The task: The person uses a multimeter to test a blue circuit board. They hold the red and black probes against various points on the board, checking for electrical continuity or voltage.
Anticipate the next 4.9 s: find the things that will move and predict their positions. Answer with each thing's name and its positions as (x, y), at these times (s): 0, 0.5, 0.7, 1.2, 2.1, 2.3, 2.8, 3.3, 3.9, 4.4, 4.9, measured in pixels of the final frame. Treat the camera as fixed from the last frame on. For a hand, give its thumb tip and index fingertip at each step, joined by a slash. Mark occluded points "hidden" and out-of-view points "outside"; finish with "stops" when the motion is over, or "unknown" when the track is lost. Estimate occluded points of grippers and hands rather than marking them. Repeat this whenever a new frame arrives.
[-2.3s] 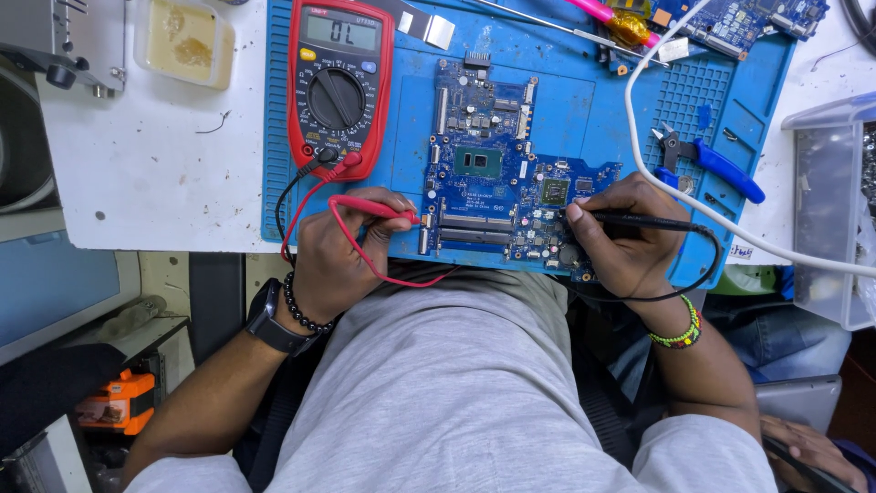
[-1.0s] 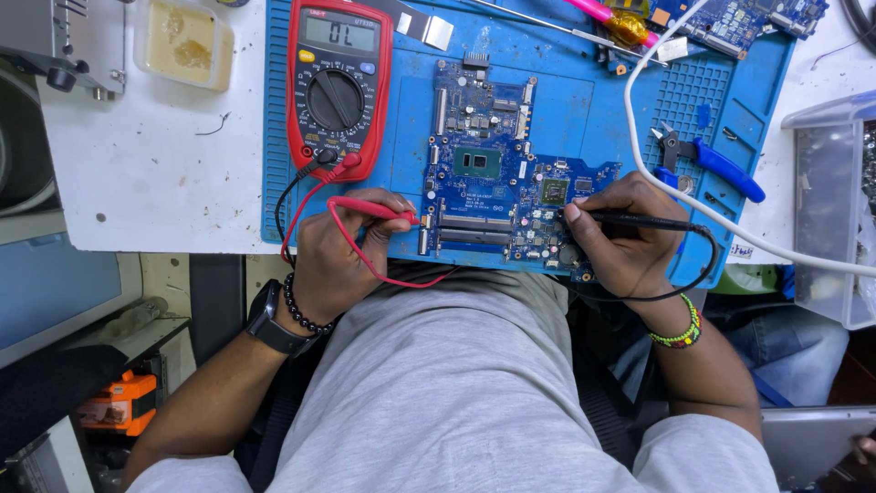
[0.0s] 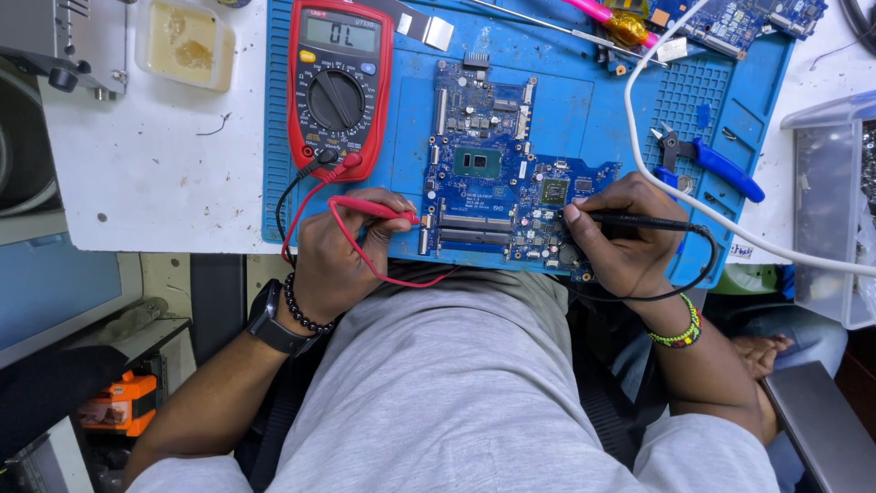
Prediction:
black multimeter probe: (628, 219) (629, 220) (628, 220) (629, 220) (629, 224) (629, 225) (632, 221) (630, 219) (631, 221) (630, 220) (632, 201)
left hand: (405, 210)/(400, 212) (405, 210)/(400, 212) (405, 210)/(400, 212) (399, 218)/(404, 214) (396, 220)/(401, 218) (395, 220)/(400, 220) (403, 219)/(405, 216) (404, 221)/(404, 212) (407, 210)/(419, 216) stops
right hand: (566, 201)/(581, 204) (568, 201)/(582, 204) (567, 201)/(581, 204) (573, 204)/(590, 206) (573, 206)/(586, 210) (574, 209)/(588, 210) (579, 204)/(590, 205) (577, 203)/(587, 205) (573, 202)/(584, 202) (572, 201)/(585, 201) (591, 201)/(591, 203)

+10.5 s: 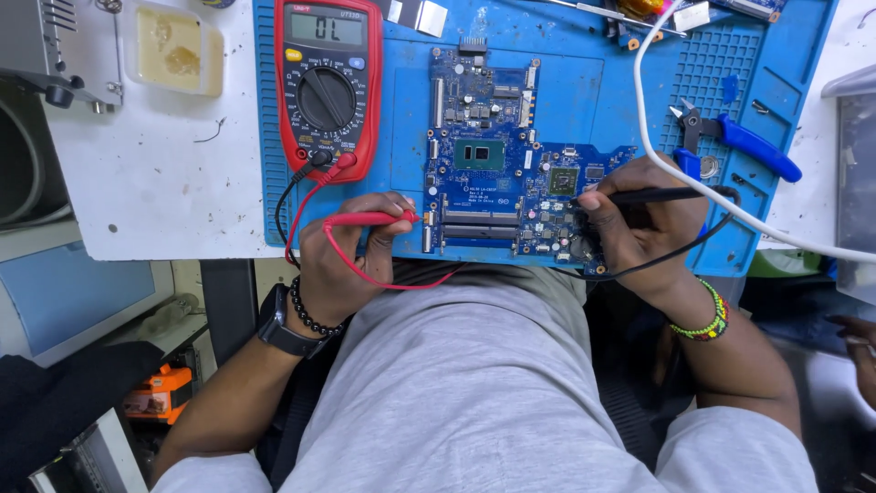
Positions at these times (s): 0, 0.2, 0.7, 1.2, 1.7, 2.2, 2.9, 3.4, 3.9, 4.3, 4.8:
red multimeter probe: (375, 218) (376, 218) (376, 219) (376, 218) (377, 218) (375, 218) (376, 217) (376, 217) (376, 218) (377, 218) (360, 278)
black multimeter probe: (639, 196) (640, 197) (640, 197) (639, 198) (641, 197) (640, 197) (642, 197) (639, 197) (639, 198) (640, 199) (662, 308)
left hand: (399, 212)/(410, 216) (402, 210)/(415, 213) (401, 211)/(414, 214) (404, 210)/(415, 214) (400, 211)/(410, 215) (400, 211)/(410, 215) (404, 210)/(412, 214) (401, 212)/(411, 215) (402, 209)/(410, 215) (401, 212)/(412, 215) (384, 274)/(396, 270)
right hand: (587, 190)/(595, 195) (588, 188)/(596, 194) (586, 190)/(596, 194) (588, 188)/(595, 195) (590, 188)/(598, 194) (588, 189)/(596, 195) (589, 188)/(598, 194) (587, 187)/(596, 193) (589, 187)/(596, 194) (587, 193)/(597, 196) (599, 340)/(616, 300)

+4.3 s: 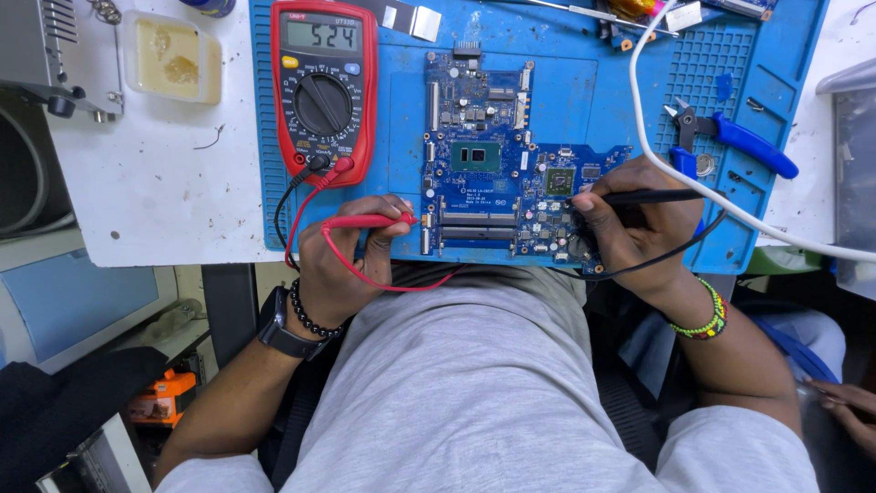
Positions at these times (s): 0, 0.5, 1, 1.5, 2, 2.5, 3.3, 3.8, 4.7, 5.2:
blue circuit board: (502, 178) (502, 178) (499, 189) (592, 162) (568, 182) (535, 184) (501, 195) (500, 189) (515, 164) (515, 164)
red multimeter probe: (374, 220) (358, 280) (388, 322) (379, 314) (391, 271) (403, 251) (352, 213) (360, 214) (319, 351) (281, 407)
black multimeter probe: (635, 197) (658, 305) (557, 276) (714, 291) (711, 291) (618, 294) (663, 304) (599, 265) (663, 291) (527, 309)
left hand: (398, 214)/(409, 216) (381, 276)/(393, 272) (384, 305)/(402, 321) (388, 291)/(405, 294) (434, 262)/(408, 286) (437, 265)/(458, 242) (399, 201)/(392, 237) (405, 228)/(386, 160) (355, 326)/(383, 332) (320, 398)/(346, 390)
right hand: (582, 192)/(592, 195) (596, 338)/(612, 297) (535, 285)/(541, 270) (664, 254)/(699, 263) (668, 251)/(692, 274) (555, 296)/(608, 288) (582, 294)/(605, 277) (538, 283)/(559, 241) (579, 277)/(595, 259) (471, 353)/(465, 323)

